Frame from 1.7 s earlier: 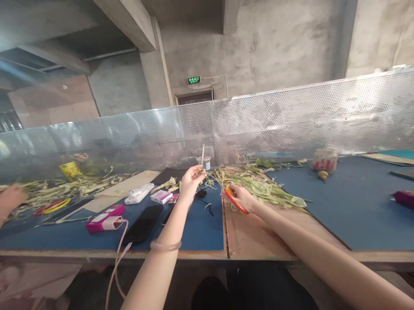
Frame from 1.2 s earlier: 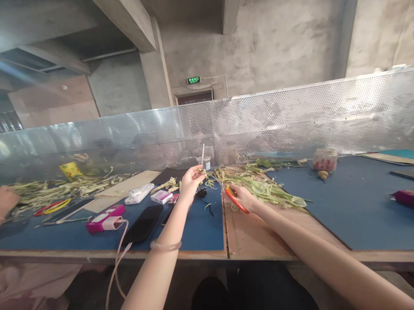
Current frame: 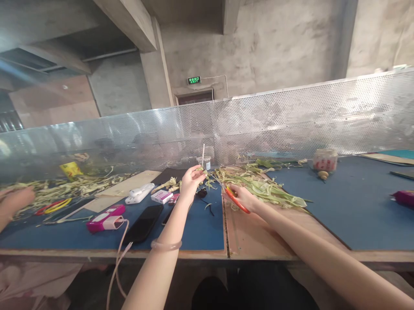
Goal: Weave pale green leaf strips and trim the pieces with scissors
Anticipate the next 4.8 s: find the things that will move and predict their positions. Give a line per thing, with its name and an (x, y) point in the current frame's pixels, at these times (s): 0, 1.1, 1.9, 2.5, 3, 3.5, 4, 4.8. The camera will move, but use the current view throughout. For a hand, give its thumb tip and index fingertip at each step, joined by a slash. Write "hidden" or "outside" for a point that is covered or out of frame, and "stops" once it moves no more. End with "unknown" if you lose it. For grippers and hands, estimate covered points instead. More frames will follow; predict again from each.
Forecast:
scissors with orange and yellow handles: (228, 191) (228, 191) (228, 191) (228, 191) (228, 192) (227, 190) (223, 192) (218, 198)
right hand: (225, 198)/(233, 197) (224, 198)/(234, 197) (224, 198)/(233, 197) (224, 198)/(233, 197) (224, 197)/(233, 197) (224, 197)/(232, 197) (223, 199)/(228, 193) (220, 203)/(221, 190)

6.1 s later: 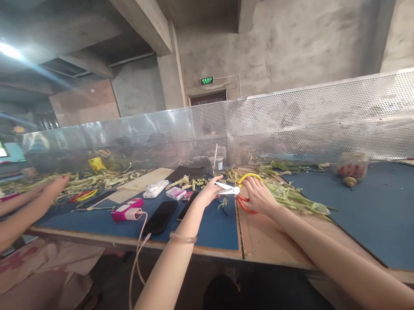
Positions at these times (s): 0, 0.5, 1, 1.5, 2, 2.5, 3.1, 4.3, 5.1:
scissors with orange and yellow handles: (238, 191) (244, 187) (247, 183) stops
small woven pale green leaf piece: (220, 195) (222, 191) (211, 182) (183, 168) (205, 169) (207, 175) (207, 176) (209, 180) (213, 177)
left hand: (228, 189)/(227, 181) (225, 183)/(229, 186) (211, 171)/(214, 174) (172, 168)/(178, 166) (202, 168)/(202, 161) (208, 173)/(208, 169) (209, 173)/(208, 169) (212, 175)/(211, 175) (214, 174)/(215, 170)
right hand: (239, 197)/(241, 184) (245, 192)/(249, 181) (247, 189)/(252, 180) (249, 187)/(255, 179) (250, 189)/(255, 182) (252, 188)/(257, 183) (251, 189)/(256, 182) (248, 190)/(253, 183) (246, 187)/(251, 183)

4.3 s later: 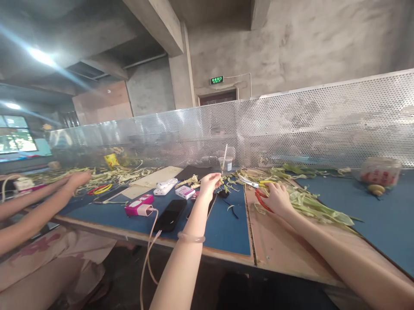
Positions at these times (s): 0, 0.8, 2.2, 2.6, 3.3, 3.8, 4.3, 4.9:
scissors with orange and yellow handles: (259, 187) (260, 184) (253, 191) stops
small woven pale green leaf piece: (219, 180) (223, 177) (227, 177) (226, 177) (225, 176) (227, 176) stops
left hand: (222, 176)/(221, 175) (224, 174)/(226, 171) (231, 181)/(231, 173) (228, 178)/(228, 172) (228, 177)/(227, 169) (230, 178)/(230, 170) stops
right hand: (260, 192)/(264, 185) (258, 189)/(263, 186) (252, 197)/(256, 190) (252, 198)/(255, 191) stops

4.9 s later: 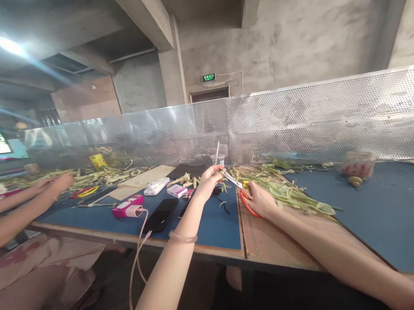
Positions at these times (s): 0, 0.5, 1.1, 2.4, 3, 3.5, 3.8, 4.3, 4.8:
scissors with orange and yellow handles: (242, 187) (244, 188) (243, 187) (249, 183) (250, 184) (249, 184) stops

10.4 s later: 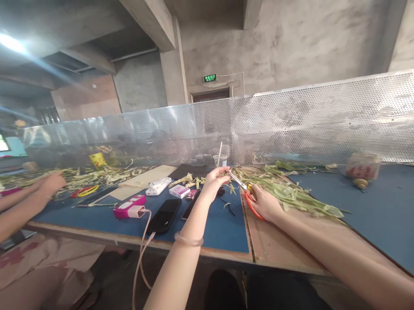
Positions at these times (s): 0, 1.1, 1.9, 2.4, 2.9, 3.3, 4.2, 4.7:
right hand: (244, 195)/(251, 196) (244, 196)/(251, 197) (243, 196)/(250, 196) (245, 198)/(249, 198) (245, 196)/(251, 199) (247, 192)/(255, 197) (253, 192)/(259, 194) (255, 194)/(262, 196)

